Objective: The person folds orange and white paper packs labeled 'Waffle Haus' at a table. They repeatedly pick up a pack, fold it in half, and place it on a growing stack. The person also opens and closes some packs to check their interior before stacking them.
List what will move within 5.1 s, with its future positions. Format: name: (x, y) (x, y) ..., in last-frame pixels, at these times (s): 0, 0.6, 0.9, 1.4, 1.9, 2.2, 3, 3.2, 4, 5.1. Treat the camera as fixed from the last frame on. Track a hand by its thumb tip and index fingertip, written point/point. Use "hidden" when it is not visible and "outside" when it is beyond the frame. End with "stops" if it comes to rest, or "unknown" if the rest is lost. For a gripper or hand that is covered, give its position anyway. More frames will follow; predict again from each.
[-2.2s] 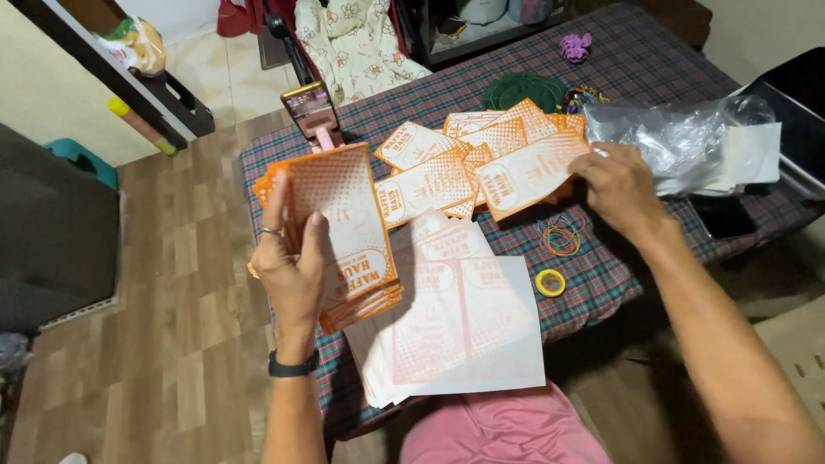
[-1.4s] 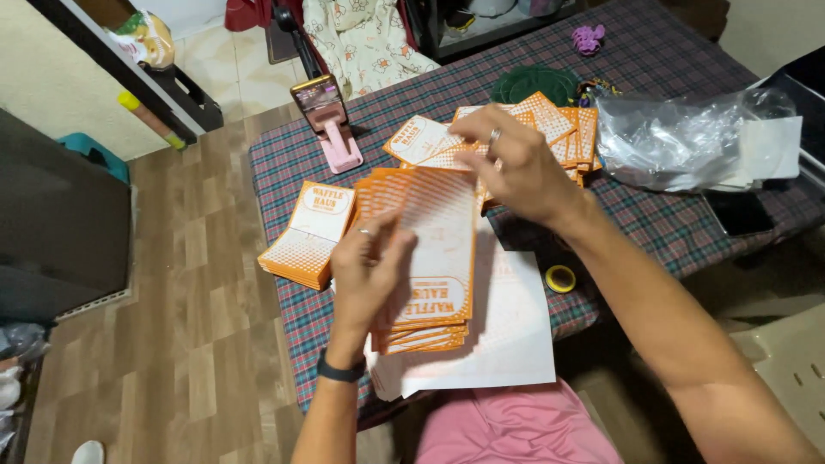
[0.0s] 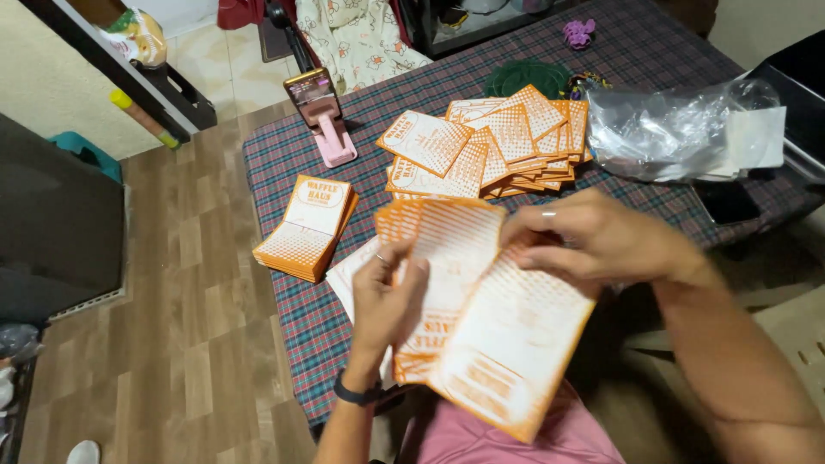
thick bundle of orange and white paper packs: (436, 277) (449, 303) (440, 222) (419, 262) (421, 260) (409, 263) (421, 238) (389, 248) (375, 177) (381, 238)
Waffle Haus paper pack: (516, 342) (459, 290) hidden hidden hidden hidden hidden hidden hidden hidden
Waffle Haus paper pack: (424, 142) (424, 142) (424, 142) (424, 142) (424, 142) (424, 142) (424, 142) (424, 142) (507, 132) (389, 238)
Waffle Haus paper pack: (441, 177) (441, 177) (441, 177) (441, 177) (441, 177) (441, 177) (441, 177) (441, 177) (441, 177) (458, 163)
left hand: (421, 262)/(418, 243) (435, 286)/(417, 265) (417, 260)/(415, 247) (437, 286)/(369, 246) (441, 288)/(380, 263) (439, 288)/(387, 263) (410, 288)/(391, 253) (374, 284)/(360, 261) (382, 203)/(380, 212) (369, 229)/(359, 253)
right hand: (519, 265)/(506, 250) (472, 234)/(493, 164) (451, 255)/(460, 210) (427, 295)/(449, 222) (431, 303)/(462, 196) (413, 324)/(396, 244) (422, 257)/(424, 230) (414, 230)/(404, 204) (553, 153)/(542, 156) (513, 174)/(503, 161)

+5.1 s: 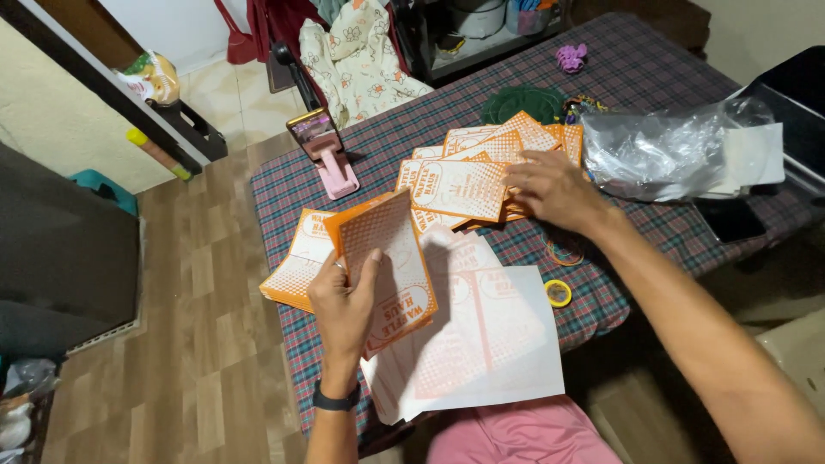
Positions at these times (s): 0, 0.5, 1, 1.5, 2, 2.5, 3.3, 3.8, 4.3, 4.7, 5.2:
thick bundle of orange and white paper packs: (384, 268) (360, 281) (398, 287) (375, 304) (367, 301) (422, 307) (435, 290) (435, 303) (436, 300) (430, 301) (438, 309)
Waffle Haus paper pack: (391, 271) (364, 282) (402, 290) hidden hidden hidden hidden hidden hidden hidden hidden
Waffle Haus paper pack: (459, 188) (493, 173) (505, 300) (396, 312) (382, 306) (434, 312) hidden hidden hidden hidden hidden
Waffle Haus paper pack: hidden (434, 209) (434, 209) (448, 189) (547, 152) (552, 359) hidden hidden hidden hidden hidden
left hand: (372, 260)/(363, 283) (346, 272)/(345, 292) (391, 269)/(373, 306) (366, 287)/(361, 310) (349, 282)/(348, 307) (409, 287)/(410, 287) (437, 323)/(419, 317) (433, 335)/(402, 344) (432, 335)/(408, 343) (421, 348)/(404, 337) (435, 348)/(410, 343)
right hand: (513, 196)/(503, 185) (535, 188)/(529, 186) (529, 252)/(509, 243) (484, 195)/(470, 183) (603, 141)/(595, 132) (550, 278)/(545, 259) (442, 315)/(453, 265) (446, 334)/(457, 275) (448, 334)/(469, 253) (456, 327)/(444, 318) (471, 331)/(462, 333)

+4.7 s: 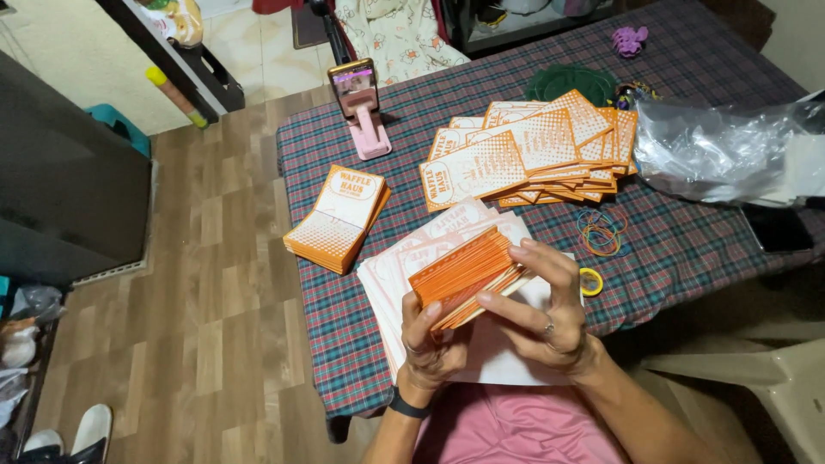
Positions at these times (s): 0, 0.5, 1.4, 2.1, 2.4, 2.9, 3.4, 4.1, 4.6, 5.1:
thick bundle of orange and white paper packs: (467, 277) (474, 286) (473, 290) (400, 277) (396, 279) (413, 278) (472, 316) (455, 265) (444, 256) (463, 265)
Waffle Haus paper pack: (473, 169) (473, 169) (473, 169) (473, 169) (476, 175) (576, 188) (489, 329) hidden hidden hidden
Waffle Haus paper pack: (538, 140) (538, 140) (538, 140) (538, 140) (538, 140) (538, 140) (538, 140) (538, 140) (527, 147) (565, 150)
left hand: (446, 324)/(436, 310) (460, 326)/(440, 317) (467, 325)/(414, 320) (398, 279)/(396, 293) (385, 268)/(379, 263) (401, 260)/(399, 260) (475, 298)/(467, 281) (456, 295)/(413, 253) (454, 273)/(428, 254) (453, 273)/(451, 257)
right hand: (494, 306)/(485, 295) (507, 313)/(501, 313) (473, 322)/(503, 243) (479, 218)/(475, 191) (515, 193)/(506, 178) (625, 169)/(630, 150) (458, 255)/(464, 226) (464, 309)/(479, 213) (551, 185)/(546, 146) (637, 145)/(617, 140)

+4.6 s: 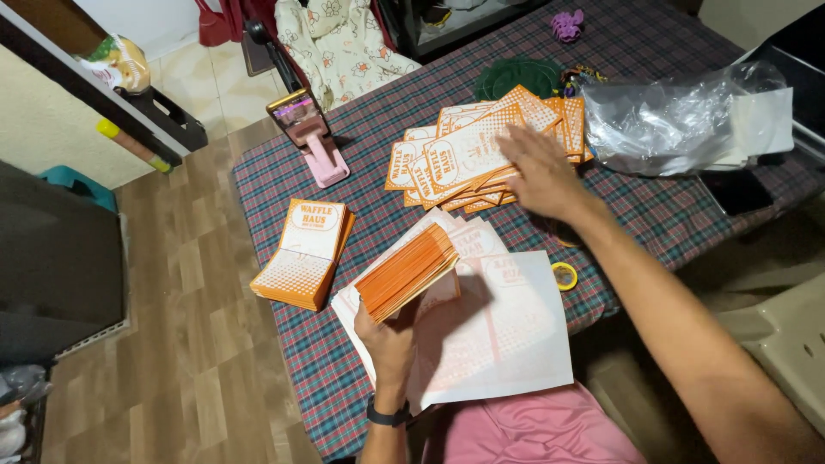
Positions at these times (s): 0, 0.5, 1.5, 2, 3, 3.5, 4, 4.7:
thick bundle of orange and white paper packs: (407, 275) (422, 285) (434, 306) (432, 301) (435, 308) (434, 308) (440, 304) (444, 303)
Waffle Haus paper pack: (474, 150) (506, 151) hidden hidden hidden hidden hidden hidden
Waffle Haus paper pack: hidden (451, 177) (468, 166) (479, 174) hidden hidden hidden hidden
left hand: (421, 290)/(391, 276) (414, 295)/(409, 279) (423, 307)/(424, 303) (421, 309)/(348, 276) (422, 316)/(413, 301) (424, 315)/(414, 303) (420, 314)/(368, 282) (428, 312)/(411, 294)
right hand: (505, 182)/(493, 145) (573, 134)/(553, 133) (516, 179)/(500, 167) (507, 148)/(498, 133) (520, 184)/(507, 151) (542, 165)/(524, 161) (536, 162)/(530, 156) (523, 186)/(519, 150)

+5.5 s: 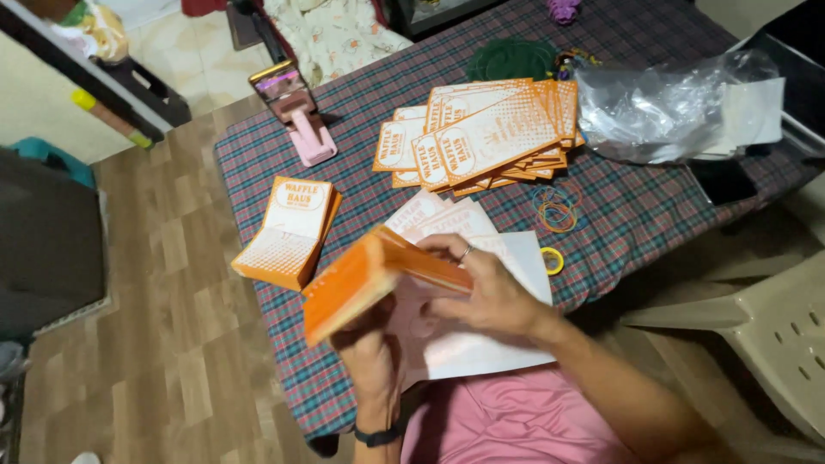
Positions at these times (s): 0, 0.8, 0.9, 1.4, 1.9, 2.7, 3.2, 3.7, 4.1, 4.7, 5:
thick bundle of orange and white paper packs: (384, 281) (420, 241) (420, 235) (491, 206) (443, 261) (406, 286) (400, 251) (418, 198) (463, 194) (401, 255) (434, 168)
stack of unfolded white printed sheets: (464, 303) (464, 303) (464, 303) (425, 296) (401, 316) (406, 323) (406, 323) (406, 323) (383, 298) (337, 320) (337, 320)
left hand: (393, 300)/(358, 274) (363, 305)/(333, 276) (351, 304)/(324, 283) (426, 332)/(405, 295) (388, 326)/(374, 314) (362, 292)/(356, 268) (339, 273)/(327, 243) (353, 231)/(294, 206) (387, 314)/(315, 290) (312, 308)/(317, 288) (328, 306)/(333, 291)
right hand: (425, 312)/(420, 249) (462, 250)/(457, 222) (458, 240)/(450, 217) (532, 224)/(543, 196) (487, 259)/(482, 233) (454, 284)/(440, 287) (478, 245)/(464, 202) (457, 189)/(464, 151) (504, 198)/(515, 162) (439, 246)/(446, 200) (469, 176)/(494, 144)

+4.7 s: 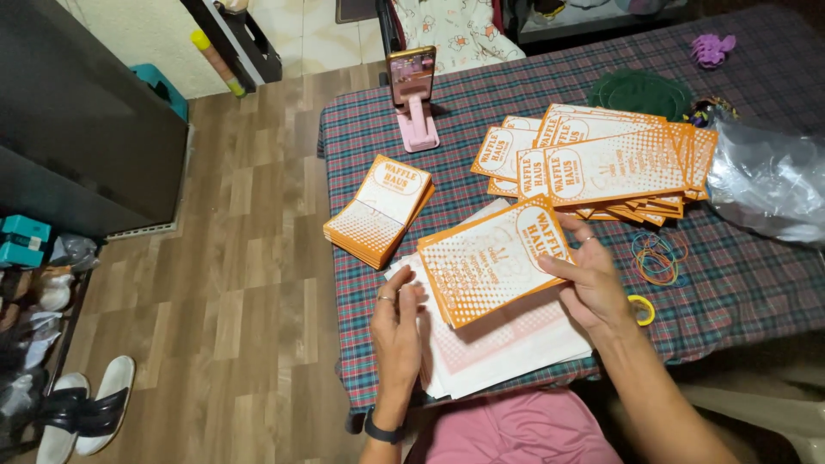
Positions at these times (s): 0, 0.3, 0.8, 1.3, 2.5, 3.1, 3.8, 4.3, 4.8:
thick bundle of orange and white paper packs: (496, 262) (548, 183) (556, 187) (547, 193) stops
Waffle Haus paper pack: hidden hidden (558, 183) (515, 258) (476, 327) (426, 342) (459, 345) (346, 352) (449, 345)
Waffle Haus paper pack: hidden hidden hidden hidden hidden (517, 312) (507, 317) (499, 322) (537, 332)
left hand: (406, 289)/(407, 271) (423, 292)/(425, 278) (439, 300)/(438, 285) (435, 297)/(418, 260) (418, 325)/(422, 307) (363, 331)/(369, 322) (399, 328)/(404, 319) (295, 349)/(300, 345) (388, 328)/(392, 314)
right hand: (541, 263)/(556, 219) (584, 201)/(619, 175) (593, 195)/(618, 189) (573, 252)/(581, 240) (525, 299)/(533, 287) (544, 279)/(547, 268) (510, 304)/(518, 287) (556, 288)/(547, 281) (500, 299)/(510, 284)

